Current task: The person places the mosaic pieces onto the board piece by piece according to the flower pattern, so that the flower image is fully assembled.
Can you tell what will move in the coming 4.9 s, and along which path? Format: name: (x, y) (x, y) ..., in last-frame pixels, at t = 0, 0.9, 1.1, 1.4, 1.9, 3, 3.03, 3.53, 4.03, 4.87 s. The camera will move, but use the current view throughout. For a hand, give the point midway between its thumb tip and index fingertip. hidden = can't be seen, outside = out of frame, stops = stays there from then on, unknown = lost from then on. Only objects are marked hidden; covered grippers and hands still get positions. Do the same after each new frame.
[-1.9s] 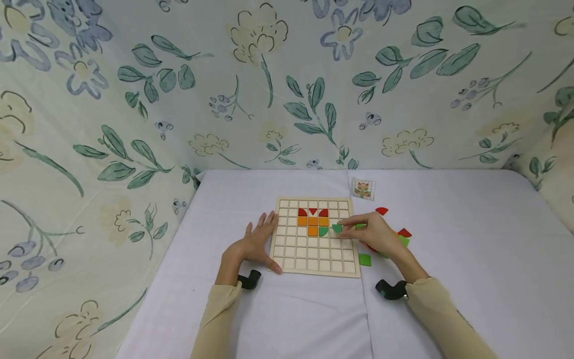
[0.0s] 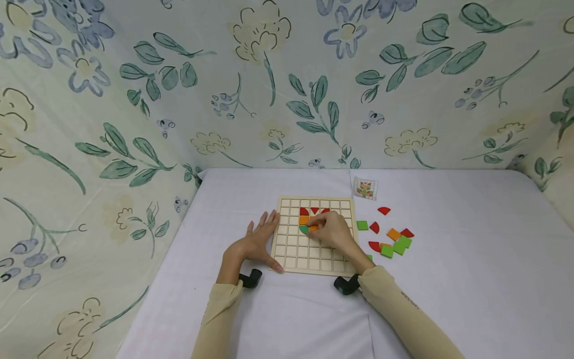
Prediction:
green square tile: (362, 225) (362, 225) (362, 225) (362, 225) (362, 228) (357, 223) (356, 223) (325, 237) (316, 241) (314, 240)
right hand: (312, 232) (359, 223) (372, 223) (374, 224) (370, 230) (363, 226) (362, 226) (330, 239) (321, 243) (321, 243)

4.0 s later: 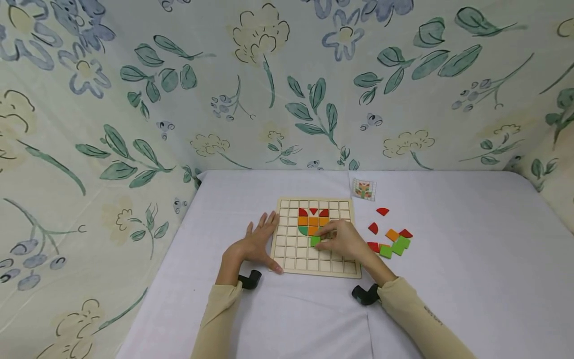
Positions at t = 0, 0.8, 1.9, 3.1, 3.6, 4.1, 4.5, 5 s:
right hand: (320, 244) (320, 243) (370, 232) (377, 231) stops

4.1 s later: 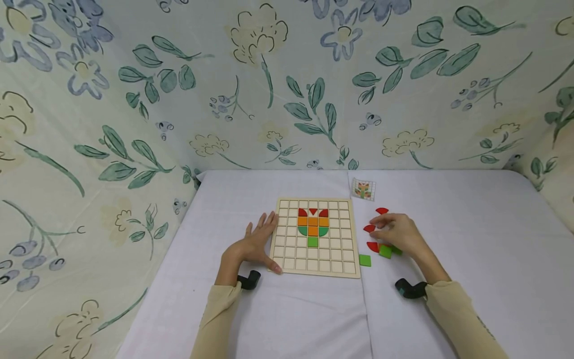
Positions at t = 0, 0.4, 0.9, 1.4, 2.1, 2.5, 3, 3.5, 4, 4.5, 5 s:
red quarter-circle tile: (370, 228) (368, 229) (367, 228) (352, 229) (327, 242) stops
right hand: (375, 230) (376, 230) (374, 229) (359, 231) (332, 244) (334, 243) (333, 242) (332, 244) (333, 243) (353, 230) (379, 237)

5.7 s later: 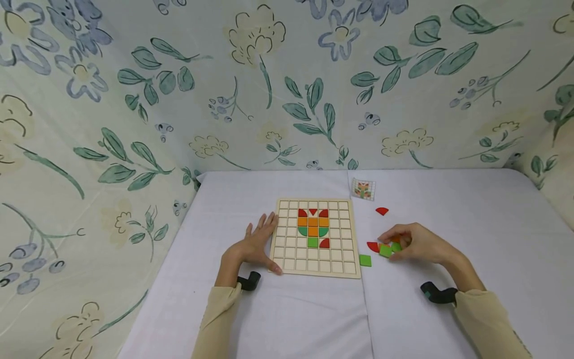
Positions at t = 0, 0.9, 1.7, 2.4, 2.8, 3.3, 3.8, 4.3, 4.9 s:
green square tile: (386, 250) (380, 253) (379, 258) (375, 255) (374, 253) (372, 249) (370, 241) (343, 241) (338, 243)
right hand: (389, 251) (384, 255) (383, 256) (380, 256) (381, 255) (379, 251) (376, 244) (350, 243) (345, 244)

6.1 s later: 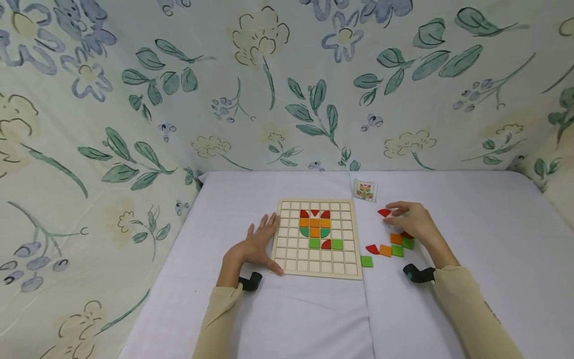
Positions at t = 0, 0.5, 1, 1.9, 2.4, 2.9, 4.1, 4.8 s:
red quarter-circle tile: (384, 212) (380, 214) (378, 215) (377, 218) (376, 223) (373, 226) (340, 255) (338, 255)
right hand: (390, 215) (387, 215) (383, 215) (384, 220) (383, 224) (380, 228) (346, 255) (344, 256)

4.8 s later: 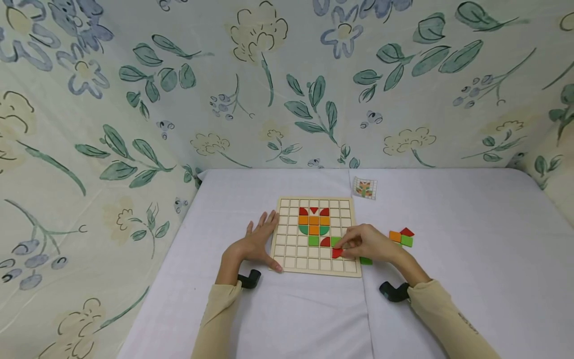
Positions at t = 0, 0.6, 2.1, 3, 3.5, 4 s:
orange square tile: hidden hidden (382, 248) (380, 239) (378, 236) (342, 247)
right hand: (344, 254) (350, 246) (388, 251) (386, 243) (383, 240) (346, 250)

